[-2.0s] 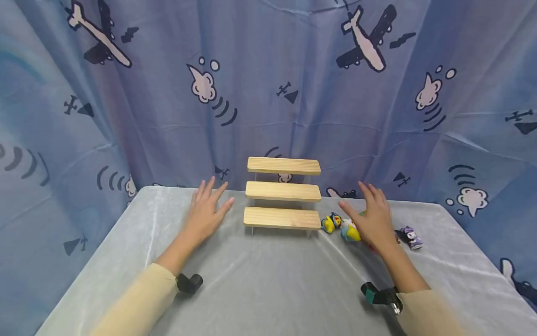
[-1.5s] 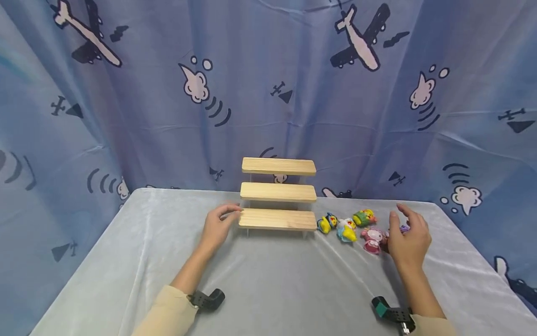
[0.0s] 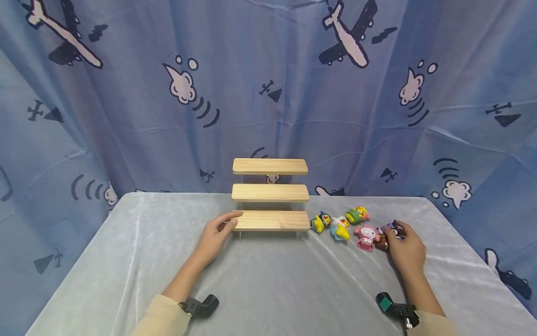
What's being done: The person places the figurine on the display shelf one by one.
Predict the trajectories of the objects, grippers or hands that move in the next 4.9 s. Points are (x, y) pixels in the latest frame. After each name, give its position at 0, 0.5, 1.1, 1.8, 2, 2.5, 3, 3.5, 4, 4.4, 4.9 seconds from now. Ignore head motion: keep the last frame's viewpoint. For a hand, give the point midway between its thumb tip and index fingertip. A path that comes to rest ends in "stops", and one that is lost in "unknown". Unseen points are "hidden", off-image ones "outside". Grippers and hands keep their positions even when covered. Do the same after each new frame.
purple and black Kuromi figurine: (395, 229) (397, 231) (404, 228) (398, 210) (392, 205) (365, 186) (332, 173) (314, 180) (293, 195) (282, 204) (272, 209)
right hand: (401, 224) (403, 226) (416, 216) (409, 200) (402, 195) (373, 180) (338, 168) (321, 179) (299, 194) (288, 203) (279, 208)

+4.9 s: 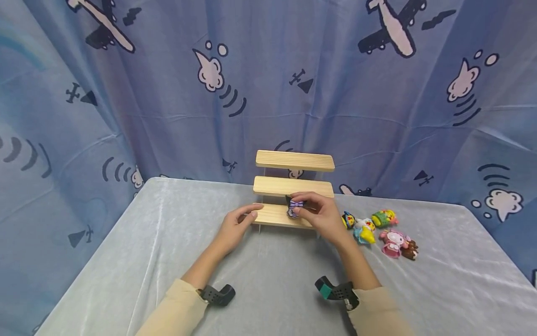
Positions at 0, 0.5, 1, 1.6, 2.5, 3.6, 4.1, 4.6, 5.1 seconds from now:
purple and black Kuromi figurine: (294, 206) (289, 207) (287, 207) (275, 205) stops
right hand: (301, 206) (295, 208) (295, 207) (283, 205) (288, 199) (360, 185) (377, 191) (371, 203) (365, 215)

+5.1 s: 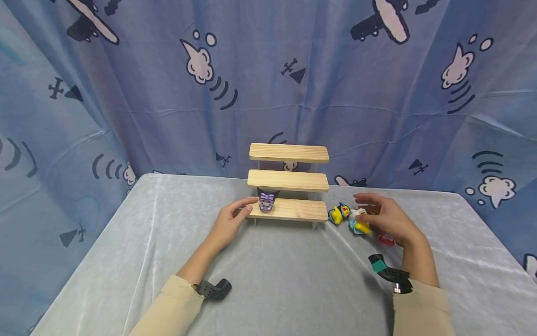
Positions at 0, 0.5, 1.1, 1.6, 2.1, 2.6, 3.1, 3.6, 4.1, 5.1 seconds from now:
yellow Pikachu figurine with white hood: (359, 221) (351, 220) (350, 219) (352, 220) (354, 211) (341, 205) (326, 204) (313, 203) stops
right hand: (361, 206) (348, 210) (349, 212) (351, 214) (352, 207) (341, 201) (328, 200) (316, 199) stops

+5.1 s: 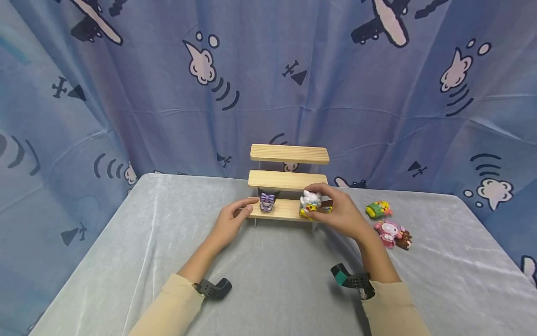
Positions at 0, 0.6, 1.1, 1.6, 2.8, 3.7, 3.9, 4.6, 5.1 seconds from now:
yellow Pikachu figurine with white hood: (310, 204) (307, 205) (303, 204) (297, 202) stops
right hand: (314, 202) (314, 203) (310, 201) (304, 200) (330, 188) (343, 197) (343, 200) (339, 204) (338, 203)

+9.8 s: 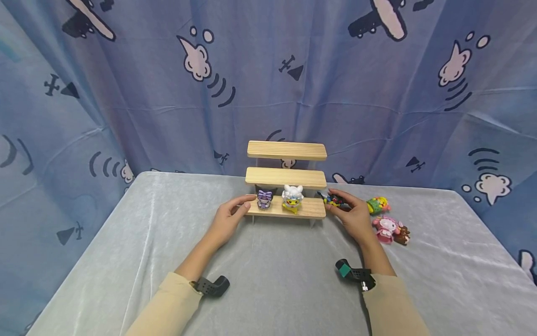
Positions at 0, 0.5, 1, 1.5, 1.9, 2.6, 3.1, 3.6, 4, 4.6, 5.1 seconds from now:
yellow Pikachu figurine with dark blue hood: (331, 200) (330, 199) (331, 200) (332, 198) (334, 196) (336, 189) (337, 182) (330, 180) (323, 178) (316, 180) (314, 179)
right hand: (336, 197) (335, 196) (335, 196) (336, 194) (340, 190) (343, 182) (343, 175) (336, 175) (331, 173) (323, 175) (319, 177)

